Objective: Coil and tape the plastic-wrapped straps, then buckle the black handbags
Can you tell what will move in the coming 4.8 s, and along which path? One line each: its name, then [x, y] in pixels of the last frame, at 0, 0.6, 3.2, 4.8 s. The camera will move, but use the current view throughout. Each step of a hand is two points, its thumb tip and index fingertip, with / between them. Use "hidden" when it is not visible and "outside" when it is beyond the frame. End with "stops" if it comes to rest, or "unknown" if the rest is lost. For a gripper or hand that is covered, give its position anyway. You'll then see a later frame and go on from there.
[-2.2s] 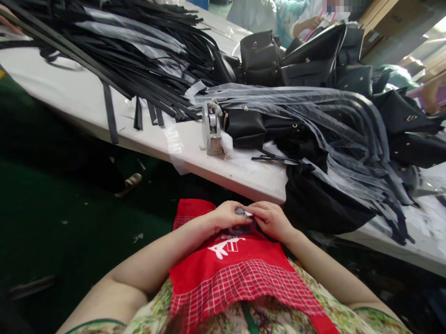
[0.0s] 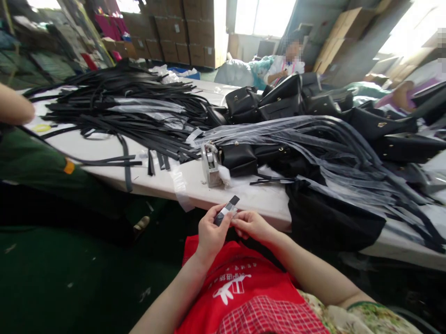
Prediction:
plastic-wrapped strap: [226, 212] [242, 212] [327, 199] [327, 199]
white paper strip: [226, 212] [246, 212] hidden hidden
left hand: [230, 214]/[227, 208] [247, 217]/[248, 205] [272, 247]/[272, 249] unknown
right hand: [230, 219]/[232, 230] [255, 219]/[245, 217] [297, 257]/[288, 244] [294, 232]/[290, 221]

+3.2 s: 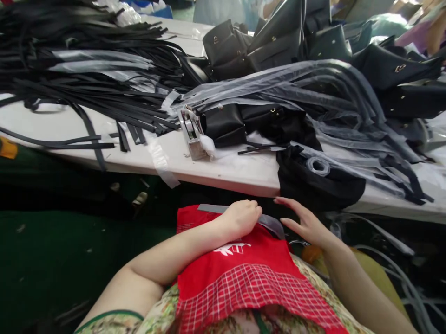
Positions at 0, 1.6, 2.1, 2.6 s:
plastic-wrapped strap: [263, 220] hidden hidden [259, 191]
right hand: [280, 223]/[273, 211] [278, 202]/[276, 191] unknown

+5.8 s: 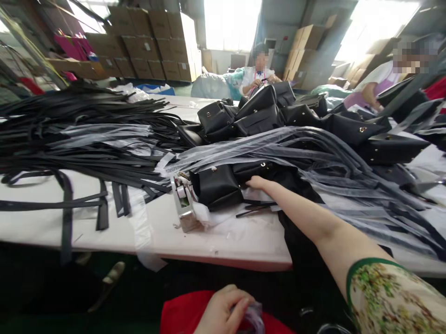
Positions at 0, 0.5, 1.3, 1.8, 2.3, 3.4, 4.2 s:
plastic-wrapped strap: [252, 317] [250, 306] outside outside outside outside outside
white paper strip: hidden hidden [251, 203] outside outside [262, 323] outside
left hand: [249, 299]/[255, 307] [247, 290]/[253, 298] [249, 301]/[258, 307] [250, 299]/[261, 313] [251, 302]/[259, 312] outside outside

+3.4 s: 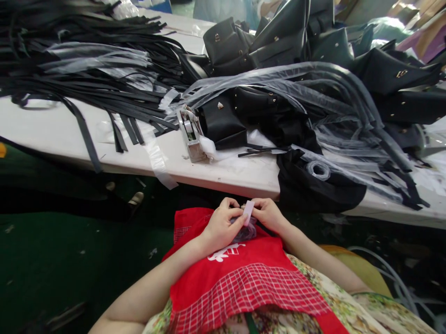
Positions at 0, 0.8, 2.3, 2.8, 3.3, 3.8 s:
plastic-wrapped strap: [243, 226] [243, 227] [202, 199] [205, 194] [211, 189] [259, 185]
white paper strip: [248, 212] [243, 219] [201, 199] [206, 192] [212, 190] [255, 188]
left hand: [247, 218]/[249, 223] [248, 225]/[244, 219] [206, 203]/[204, 196] [209, 197]/[206, 187] [215, 192]/[214, 188] [247, 195]/[250, 183]
right hand: [242, 209]/[243, 212] [242, 216]/[240, 215] [193, 168]/[199, 173] [209, 195]/[215, 202] [215, 196]/[213, 202] [262, 194]/[251, 189]

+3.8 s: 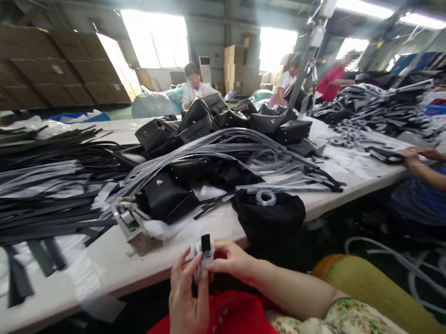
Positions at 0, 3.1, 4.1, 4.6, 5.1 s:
plastic-wrapped strap: [203, 258] [259, 201] stops
plastic-wrapped strap: hidden [242, 293] outside [208, 265] [230, 249]
left hand: [200, 274]/[200, 257] [240, 287]/[241, 291] [236, 304]/[238, 331] [189, 265]/[200, 277] [229, 263]/[239, 278]
right hand: [207, 269]/[201, 265] [274, 282]/[269, 272] [234, 322]/[248, 314] [224, 310]/[217, 293] [236, 247]/[228, 231]

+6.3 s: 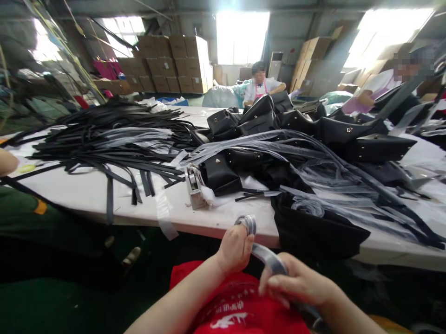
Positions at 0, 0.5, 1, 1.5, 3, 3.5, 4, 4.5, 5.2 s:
plastic-wrapped strap: [252, 237] [260, 249] [252, 237] [257, 237] [236, 234] [235, 282] [223, 275] [230, 281] [238, 281]
left hand: [258, 237]/[256, 238] [257, 227]/[265, 252] [244, 213]/[255, 232] [264, 245]/[255, 253] [224, 216]/[237, 226] [233, 263]/[239, 268] [222, 259]/[229, 263] [231, 261]/[236, 268] [239, 263]/[242, 271]
right hand: [266, 275]/[259, 290] [266, 254]/[255, 245] [259, 244]/[250, 248] [276, 226]/[275, 234] [241, 232]/[238, 243] [231, 252]/[240, 256] [198, 174]/[197, 175] [255, 220]/[244, 217] [255, 216]/[255, 216]

